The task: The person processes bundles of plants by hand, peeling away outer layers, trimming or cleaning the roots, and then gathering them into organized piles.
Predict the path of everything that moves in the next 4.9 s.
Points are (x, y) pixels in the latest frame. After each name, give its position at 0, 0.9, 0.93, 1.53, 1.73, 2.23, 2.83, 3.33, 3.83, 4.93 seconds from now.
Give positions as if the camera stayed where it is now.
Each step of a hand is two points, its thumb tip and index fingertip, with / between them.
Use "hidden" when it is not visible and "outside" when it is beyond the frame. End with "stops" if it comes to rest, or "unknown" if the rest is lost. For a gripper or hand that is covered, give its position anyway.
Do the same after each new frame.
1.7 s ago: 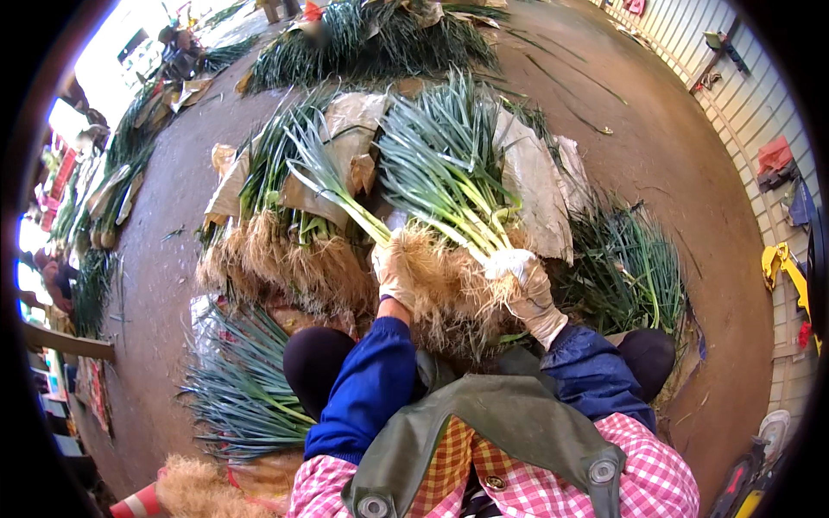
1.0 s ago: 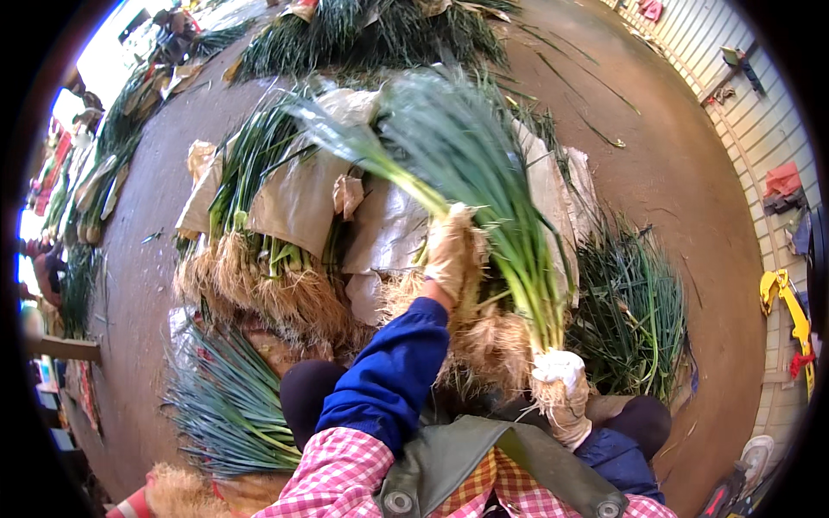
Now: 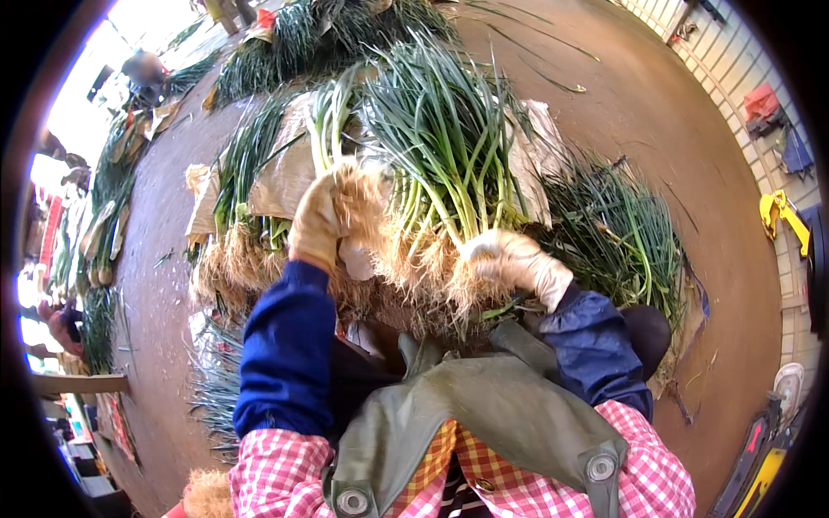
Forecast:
small bunch of green onions: (329, 140) (356, 242) (352, 241) (381, 250) (376, 247) (372, 236) (371, 244) (374, 248) (378, 244) (403, 239)
large bunch of green onions: (447, 175) (346, 248) stops
left hand: (335, 172)/(355, 170) (419, 279)/(430, 272) (421, 277)/(432, 271) (434, 274)/(440, 265) (425, 274)/(435, 266) (425, 281)/(439, 272) (413, 291)/(420, 283) (421, 291)/(425, 280) (419, 288)/(424, 276) (420, 300)/(447, 291)
right hand: (472, 264)/(467, 253) (478, 165)/(483, 173) (478, 168)/(483, 178) (441, 236)/(425, 234) (453, 197)/(449, 199) (412, 263)/(401, 244) (429, 233)/(424, 247) (406, 251)/(402, 255) (420, 263)/(418, 256) (413, 230)/(408, 201)

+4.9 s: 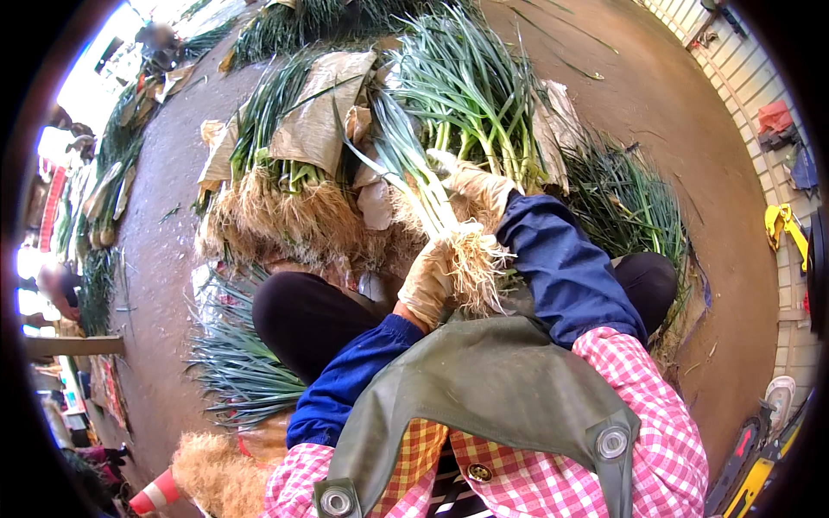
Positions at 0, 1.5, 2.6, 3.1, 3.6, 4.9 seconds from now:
small bunch of green onions: (417, 181) (407, 191) (408, 190) (422, 198) (417, 194) (456, 187)
left hand: (431, 240)/(457, 233) (439, 252)/(454, 247) (452, 242)/(462, 235) (466, 242)/(469, 235) (478, 248)/(483, 249) (471, 240)/(495, 232)
right hand: (420, 185)/(415, 160) (443, 210)/(434, 214) (440, 208)/(443, 215) (451, 213)/(450, 223) (451, 196)/(444, 199) (495, 213)/(478, 231)

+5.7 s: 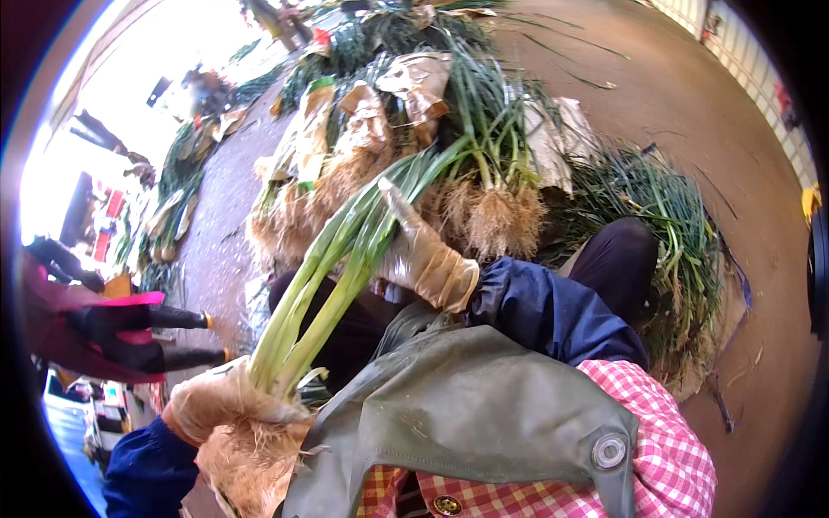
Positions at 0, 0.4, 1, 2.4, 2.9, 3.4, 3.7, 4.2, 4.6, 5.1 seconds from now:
small bunch of green onions: (339, 259) (302, 209) (337, 178) (231, 386) (249, 380) (243, 391) (245, 397) (238, 387) (306, 362) (314, 352)
long green onion leaf: hidden hidden hidden hidden hidden (295, 369) (300, 346) (279, 233) (586, 23) (679, 156)
left hand: (289, 415)/(303, 381) (201, 372)/(196, 373) (203, 319)/(198, 324) (265, 417)/(266, 407) (299, 408)/(309, 397) (297, 422)/(306, 413) (294, 427)/(305, 416) (288, 407)/(295, 398) (359, 369)/(364, 360) (397, 416)/(400, 419)
right hand: (394, 181)/(355, 200) (464, 48)/(427, 48) (533, 28)/(512, 13) (271, 387)/(259, 364) (289, 411)/(291, 415) (276, 357)/(282, 344) (273, 360)/(280, 360) (273, 217)/(273, 216) (594, 12)/(589, 8) (739, 137)/(742, 132)

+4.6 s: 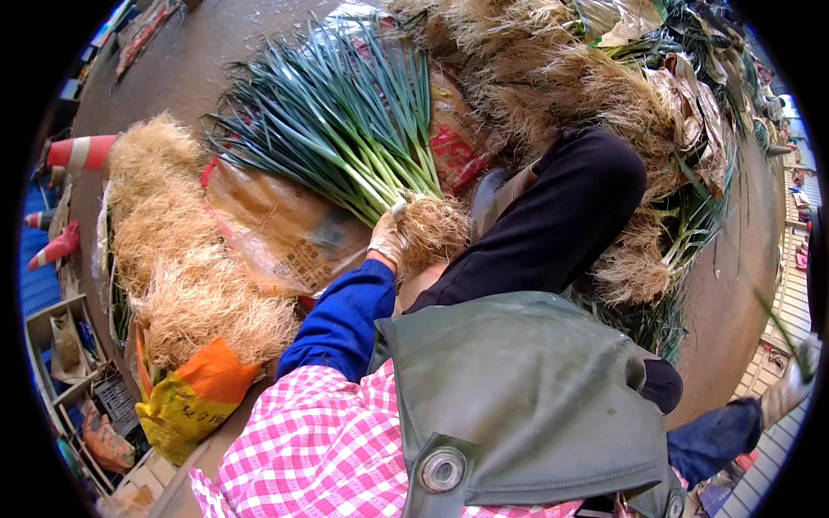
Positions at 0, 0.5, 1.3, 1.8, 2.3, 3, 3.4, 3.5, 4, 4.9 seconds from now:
small bunch of green onions: (369, 149) (390, 149) (390, 149) (390, 149) hidden hidden hidden hidden hidden hidden
long green onion leaf: (781, 330) (697, 381) (604, 470) hidden hidden hidden hidden hidden hidden hidden
tan sack wrapper: (686, 110) (686, 110) (686, 110) (686, 110) (686, 110) (697, 121) (715, 143) (708, 146) (724, 210) (732, 212)
left hand: (401, 203)/(413, 201) (401, 294)/(395, 295) (388, 208)/(382, 205) (422, 159)/(419, 167) (635, 328)/(653, 314) (658, 138)/(683, 116) (629, 23)/(618, 22) outside outside (635, 123)/(628, 77)
right hand: (787, 340)/(789, 336) (718, 433)/(720, 435) (642, 465)/(639, 466) (657, 394)/(659, 393) (668, 253)/(664, 257) (692, 184)/(697, 197) (724, 175)/(722, 168) (736, 203)/(731, 190) (691, 277)/(689, 280) (748, 243)/(740, 234)

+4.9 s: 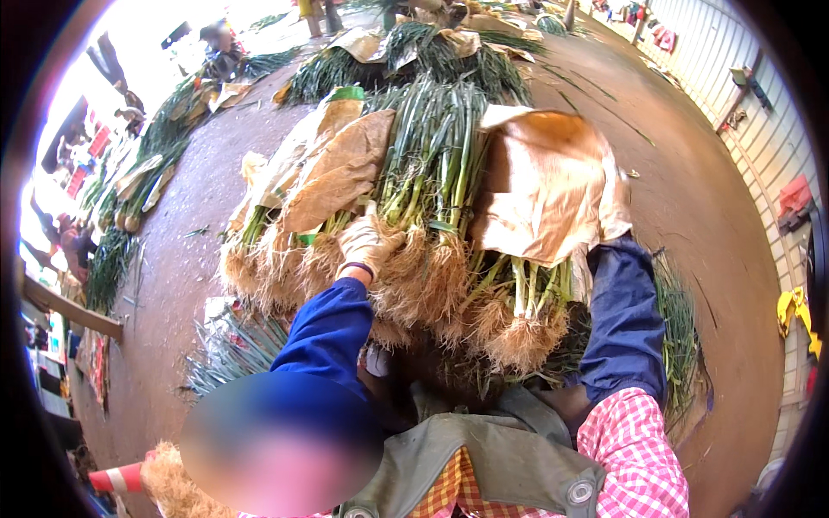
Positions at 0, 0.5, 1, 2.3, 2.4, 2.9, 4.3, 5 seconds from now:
tan sack wrapper: (547, 181) (536, 191) (586, 279) stops
bunch of unpeeled green onions: (430, 188) (443, 189) (463, 183) (509, 252) (510, 253) (508, 230) (519, 251) (519, 251)
few green onion stalks: hidden hidden hidden hidden hidden (480, 257) (473, 269) (482, 274)
peeled green onion leaf: hidden hidden hidden hidden hidden hidden (440, 405) (450, 292)
left hand: (407, 235)/(371, 203) (406, 234)/(393, 228) (427, 222)/(436, 214) (488, 302)/(491, 296) (487, 301)/(489, 295) (487, 299)/(490, 290) (428, 317)/(458, 323) (444, 307)/(477, 322)
right hand: (602, 162)/(590, 164) (529, 231)/(523, 228) (469, 253)/(466, 232) (499, 329)/(499, 313) (502, 327)/(502, 311) (492, 264)/(503, 254) (450, 376)/(438, 380) (449, 335)/(455, 336)

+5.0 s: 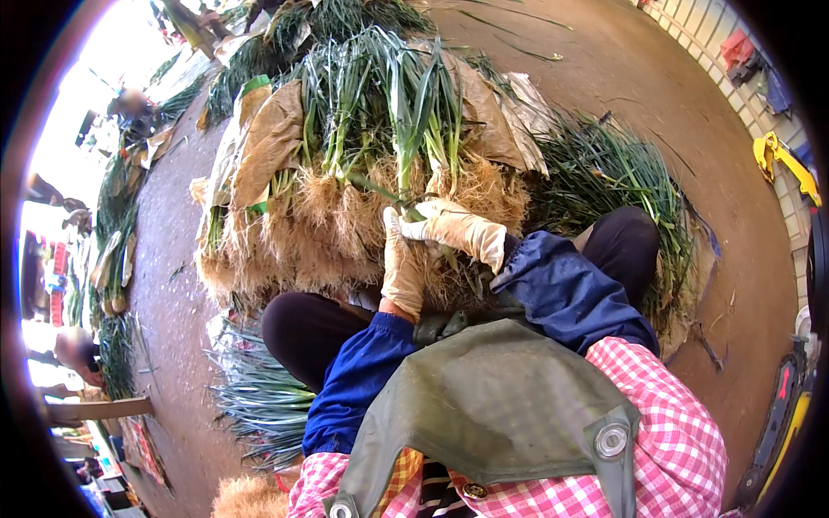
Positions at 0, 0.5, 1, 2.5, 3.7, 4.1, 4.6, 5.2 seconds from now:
bunch of unpeeled green onions: (447, 145) (447, 145) (447, 145) (447, 145) (447, 145) (447, 145) (447, 145) (421, 133)
few green onion stalks: (405, 168) (417, 167) (336, 152) (392, 184) (375, 177) (363, 176) stops
peeled green onion leaf: (382, 194) (431, 238) hidden hidden hidden hidden hidden hidden
peeled green onion leaf: hidden hidden hidden (497, 187) (455, 124) (477, 119) (467, 125) (455, 124)
left hand: (383, 211)/(421, 213) (409, 209)/(429, 209) (358, 187)/(374, 177) (430, 212)/(448, 207) (402, 207)/(417, 192) (388, 200)/(400, 184) (393, 205)/(404, 188) (396, 200)/(407, 185)
right hand: (396, 231)/(408, 235) (419, 261)/(417, 258) (640, 196)/(646, 189) (492, 166)/(478, 179) (434, 127)/(436, 136) (435, 145)/(439, 152) (431, 159)/(447, 166) (426, 157)/(429, 159)

